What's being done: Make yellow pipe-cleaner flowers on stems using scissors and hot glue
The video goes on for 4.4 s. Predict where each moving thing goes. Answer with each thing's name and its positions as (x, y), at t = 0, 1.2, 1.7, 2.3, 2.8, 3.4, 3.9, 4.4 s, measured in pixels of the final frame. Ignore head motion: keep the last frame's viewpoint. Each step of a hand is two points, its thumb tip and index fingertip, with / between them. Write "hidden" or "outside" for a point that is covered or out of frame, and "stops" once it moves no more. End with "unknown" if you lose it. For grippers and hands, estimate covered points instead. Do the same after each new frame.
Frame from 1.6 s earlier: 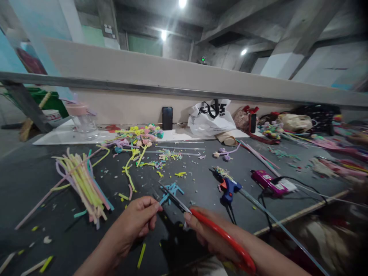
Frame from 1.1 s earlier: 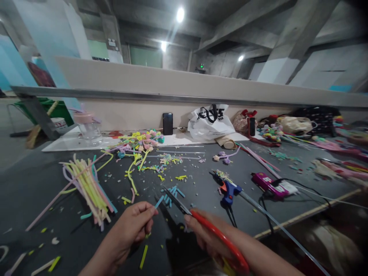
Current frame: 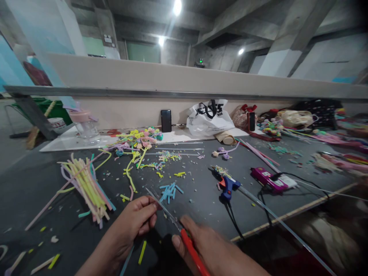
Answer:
red and yellow handled scissors: (187, 240) (184, 236) (196, 215) (193, 223) (185, 231) (180, 238) (180, 235) (179, 231)
blue pipe cleaner: (143, 226) (145, 227) (146, 219) (144, 220) (142, 221) (142, 226) (143, 225) (145, 220)
right hand: (177, 238)/(180, 235) (177, 231)/(181, 230) (180, 211)/(185, 223) (178, 220)/(185, 229) (176, 228)/(180, 229) stops

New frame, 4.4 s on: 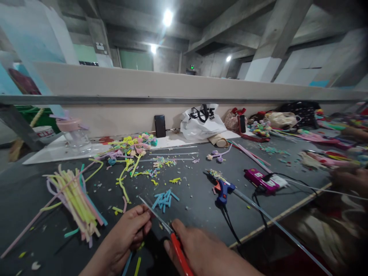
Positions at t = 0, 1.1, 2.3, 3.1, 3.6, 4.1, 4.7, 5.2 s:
red and yellow handled scissors: (175, 242) (177, 237) (184, 229) (175, 240) (174, 240) (183, 232) (190, 223) (187, 231)
right hand: (172, 242)/(175, 238) (172, 238)/(177, 236) (174, 231)/(178, 234) (171, 240)/(174, 236) (170, 242)/(174, 238) (175, 232)/(178, 234) (179, 226)/(175, 237) (177, 234)/(179, 236)

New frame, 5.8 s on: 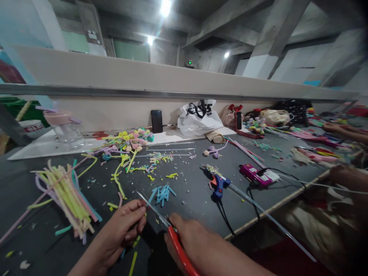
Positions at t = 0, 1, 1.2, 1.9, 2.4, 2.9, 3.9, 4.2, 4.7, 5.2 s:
red and yellow handled scissors: (173, 235) (173, 238) (176, 231) (187, 218) (179, 228) (177, 229) (172, 235) (175, 231) (182, 215) (184, 220)
blue pipe cleaner: (139, 217) (141, 214) (143, 210) (141, 207) (143, 207) (143, 207) (145, 205) (147, 204) (143, 203) (142, 205)
left hand: (149, 205)/(150, 211) (149, 204)/(148, 214) (149, 204)/(146, 217) (147, 203)/(145, 213) (147, 204)/(142, 217) (147, 203)/(144, 214) (150, 203)/(148, 212) (150, 202)/(149, 213) (145, 201)/(144, 211) (143, 201)/(146, 209)
right hand: (171, 236)/(172, 234) (173, 236)/(174, 235) (173, 232)/(175, 232) (177, 223)/(175, 231) (172, 232)/(171, 233) (170, 234)/(171, 233) (173, 235)/(173, 233) (173, 234)/(173, 232) (176, 218)/(172, 228) (172, 224)/(173, 231)

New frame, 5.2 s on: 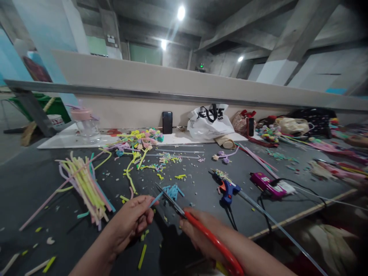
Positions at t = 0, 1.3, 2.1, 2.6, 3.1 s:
red and yellow handled scissors: (193, 221) (183, 230) (182, 233) (182, 233) (190, 226)
right hand: (182, 223)/(182, 230) (179, 232)/(179, 233) (180, 233)/(180, 234) (181, 233)/(181, 232) (183, 226)/(182, 228)

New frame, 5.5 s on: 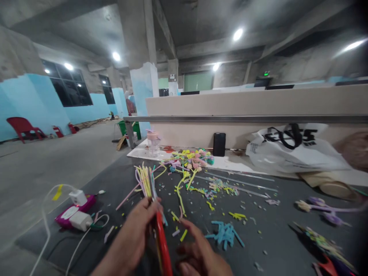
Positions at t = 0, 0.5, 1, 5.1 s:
red and yellow handled scissors: (160, 230) (142, 208) (130, 192) (130, 192)
yellow pipe-cleaner flower on a stem: (178, 189) (178, 189) (178, 189) (198, 205)

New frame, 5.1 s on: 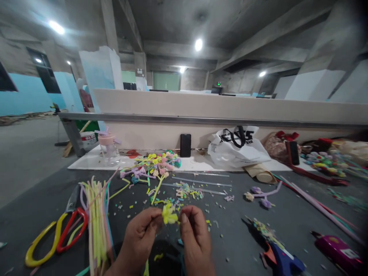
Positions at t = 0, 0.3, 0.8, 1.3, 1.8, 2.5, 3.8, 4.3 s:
yellow pipe-cleaner flower on a stem: (160, 226) (162, 227) (150, 221) (146, 226) (159, 236) (153, 245) (155, 240) (154, 240)
left hand: (161, 218)/(164, 221) (164, 223)/(166, 223) (154, 206)/(158, 212) (155, 205)/(160, 212) (171, 225)/(169, 237) (172, 225)/(172, 242) (170, 226)/(168, 234) (167, 229)/(165, 228)

